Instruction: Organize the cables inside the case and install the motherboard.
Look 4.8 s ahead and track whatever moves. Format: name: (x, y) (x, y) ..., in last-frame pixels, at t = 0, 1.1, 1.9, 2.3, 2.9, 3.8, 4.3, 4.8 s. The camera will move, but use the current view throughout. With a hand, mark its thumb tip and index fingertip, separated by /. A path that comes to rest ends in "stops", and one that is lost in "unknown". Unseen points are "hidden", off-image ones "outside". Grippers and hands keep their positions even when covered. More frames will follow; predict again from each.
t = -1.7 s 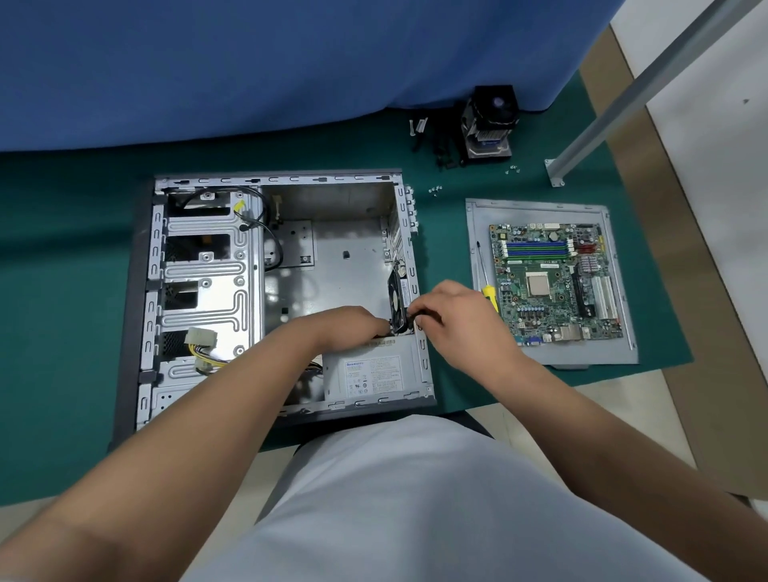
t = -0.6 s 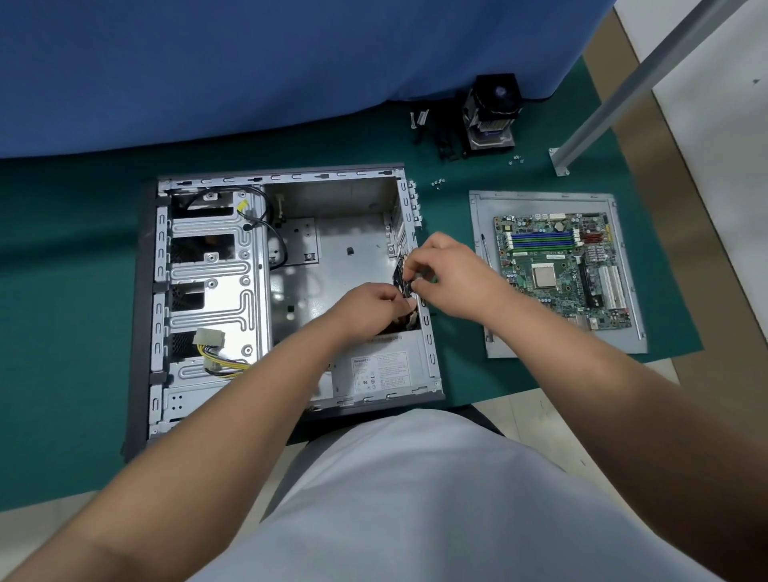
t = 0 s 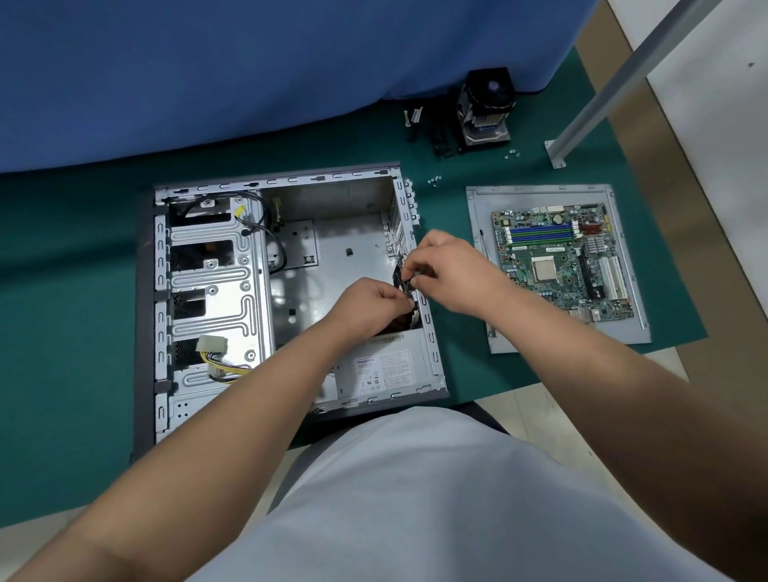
open metal computer case: (286, 296) (286, 296) (286, 296) (286, 296) (286, 296) (294, 306) (281, 268) (303, 265)
thin black fan cable: (406, 290) (405, 291) (406, 290) (408, 293) (416, 297) (267, 351) stops
left hand: (412, 302)/(415, 311) (412, 305)/(406, 309) (412, 303)/(403, 309) (411, 302)/(404, 308) (345, 300)/(350, 285) (269, 307)/(248, 243) (235, 234)/(283, 182) (273, 227)/(329, 182)
right hand: (414, 280)/(404, 281) (415, 277)/(403, 280) (414, 278)/(402, 281) (409, 280)/(398, 282) (414, 286)/(404, 283) (388, 177)/(365, 175) (422, 238)/(416, 226) (435, 282)/(437, 265)

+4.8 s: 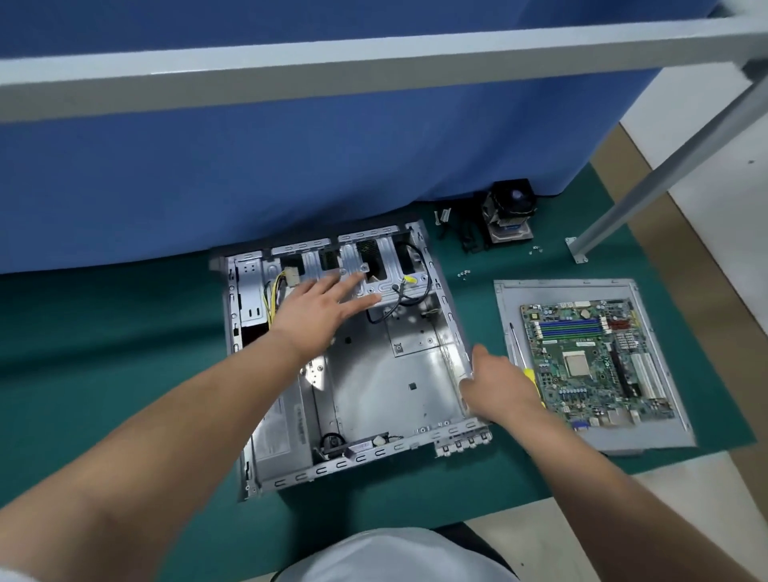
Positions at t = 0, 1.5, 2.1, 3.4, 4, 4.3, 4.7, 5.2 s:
open metal computer case: (349, 356) (373, 365) (371, 368) (372, 384) stops
black cable with white label: hidden (256, 335) (208, 313) stops
black cable with yellow connector: (410, 281) (410, 281) (410, 281) (410, 281) (401, 297) (397, 296) (392, 292) (385, 297)
left hand: (325, 323)/(378, 286) (247, 333)/(229, 344) (274, 350)/(245, 327) (298, 333)/(291, 312) (327, 332)/(324, 309) (399, 342)/(405, 317) (394, 346)/(397, 318) (386, 344)/(388, 319)
right hand: (475, 379)/(474, 360) (477, 357)/(482, 354) (473, 361)/(480, 356) (455, 337)/(467, 323) (410, 291)/(414, 291) (400, 289)/(403, 287) (394, 281)/(399, 286) (396, 298)/(395, 294)

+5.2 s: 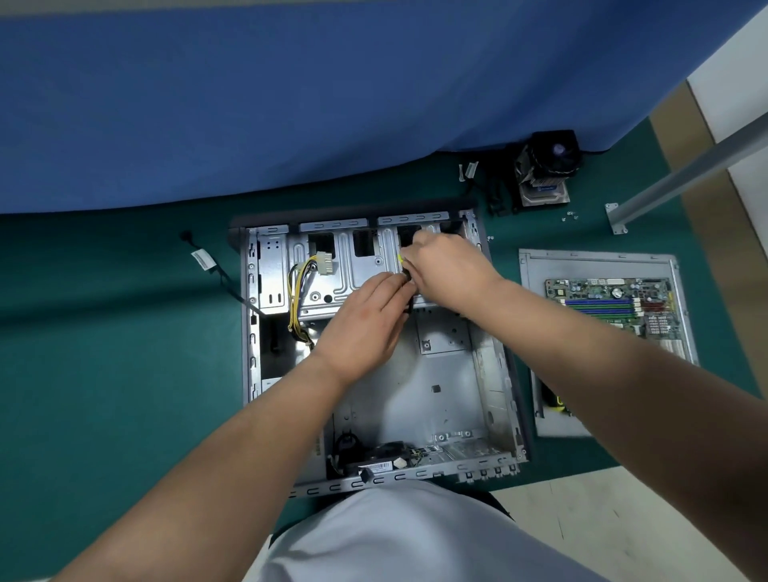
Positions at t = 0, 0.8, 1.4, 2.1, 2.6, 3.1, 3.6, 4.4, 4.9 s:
green motherboard: (624, 318) (624, 318) (624, 318) (624, 318) (624, 318) (612, 348) (621, 348) (496, 329) (395, 358)
yellow-handled screwdriver: (554, 396) (554, 396) (570, 376) (554, 350) (609, 380) (609, 380) (609, 380) (609, 380) hidden
left hand: (400, 311)/(404, 283) (363, 339)/(386, 294) (464, 334)/(481, 297) (512, 309)/(516, 281) (591, 332)/(604, 307) (590, 369)/(555, 350) (581, 352)/(581, 355) (465, 338)/(477, 350) (330, 382)/(342, 388)
right hand: (415, 261)/(413, 255) (467, 355)/(463, 326) (547, 388)/(565, 371) (515, 373)/(515, 355) (627, 339)/(635, 326) (666, 368)/(688, 358) (675, 365)/(698, 376) (576, 346)/(600, 347) (468, 372)/(502, 344)

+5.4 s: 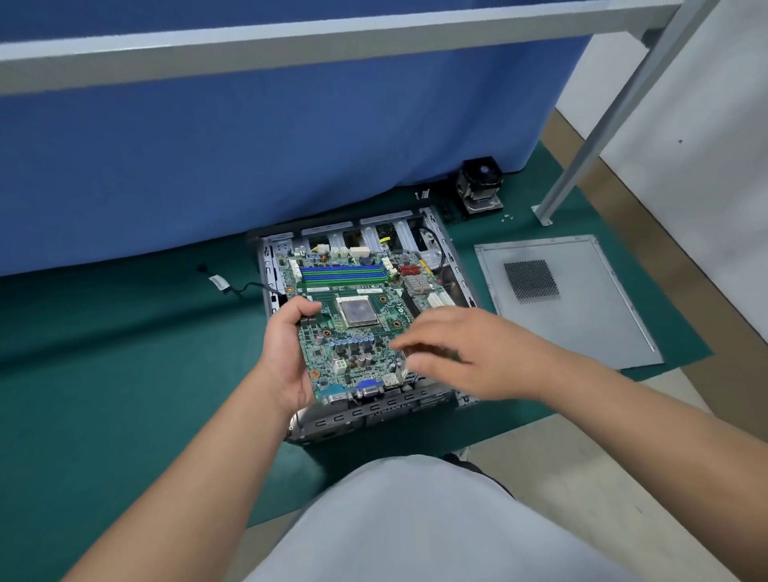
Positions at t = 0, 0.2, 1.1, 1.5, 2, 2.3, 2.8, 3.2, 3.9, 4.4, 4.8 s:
green motherboard: (372, 318) (374, 337) (391, 334) (394, 332) (393, 337) (395, 338) (398, 339) (401, 346) (400, 347) (399, 349) (404, 352)
left hand: (325, 307)/(344, 313) (331, 317)/(369, 324) (327, 313)/(330, 315) (316, 310)/(313, 284) stops
right hand: (408, 357)/(391, 338) (414, 375)/(393, 345) (424, 357)/(406, 336) (415, 355)/(396, 334) (415, 366)/(397, 352) (412, 379)/(401, 361) (416, 385)/(394, 368) (410, 385)/(408, 389) (425, 338)/(427, 342) (416, 336)/(422, 338) (427, 346)/(428, 347)

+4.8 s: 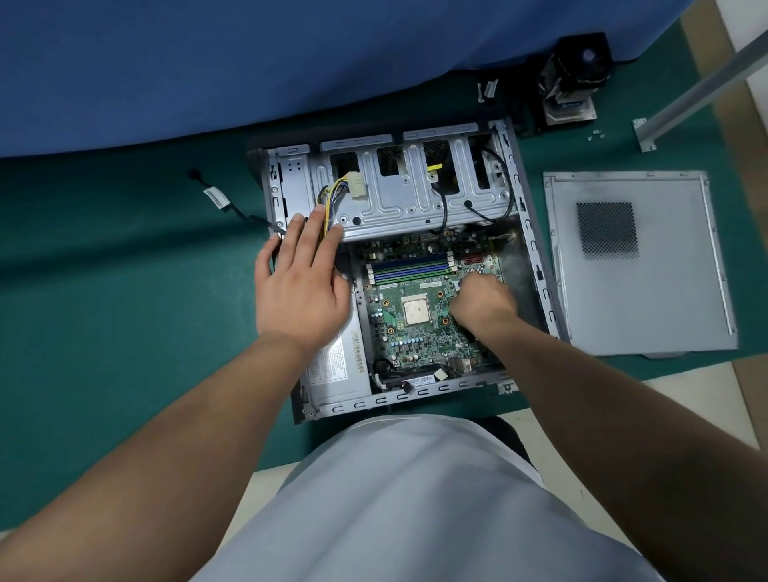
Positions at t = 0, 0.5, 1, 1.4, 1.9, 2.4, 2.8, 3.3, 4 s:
left hand: (333, 271)/(332, 227) (332, 271)/(331, 226) (332, 272)/(331, 227) (333, 271)/(331, 226) (333, 272)/(331, 226) (333, 272)/(330, 226) (332, 273)/(331, 227) (335, 273)/(334, 230) (357, 323)/(334, 281)
right hand: (465, 306)/(467, 309) (469, 307)/(469, 310) (450, 258)/(465, 258) (456, 265)/(456, 272) (456, 269)/(456, 271) (450, 272)/(459, 263) (371, 271)/(376, 283) (409, 290)/(418, 285) (495, 307)/(501, 297)

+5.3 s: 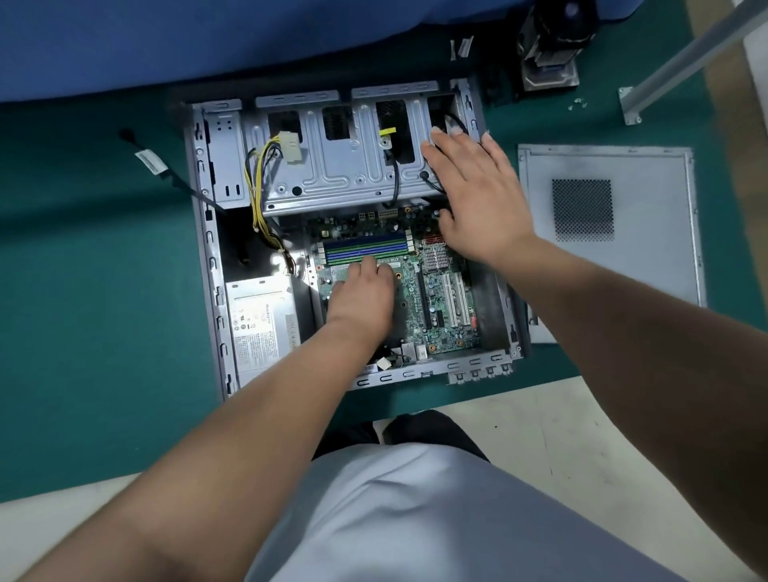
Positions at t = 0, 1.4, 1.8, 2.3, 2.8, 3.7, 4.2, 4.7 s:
small silver screw: hidden hidden hidden hidden hidden (481, 137) (508, 142) (469, 156)
left hand: (372, 309)/(377, 275) (349, 313)/(379, 278) (353, 315)/(374, 283) (374, 295)/(400, 281) (406, 121)/(399, 69) (403, 125)/(385, 73) (413, 123)/(390, 73) (470, 175)/(483, 152)
right hand: (451, 207)/(434, 141) (446, 211)/(434, 140) (447, 213)/(434, 140) (447, 212)/(434, 140) (495, 152)/(486, 127) (486, 148)/(482, 146) (512, 149)/(507, 144) (461, 163)/(462, 170)

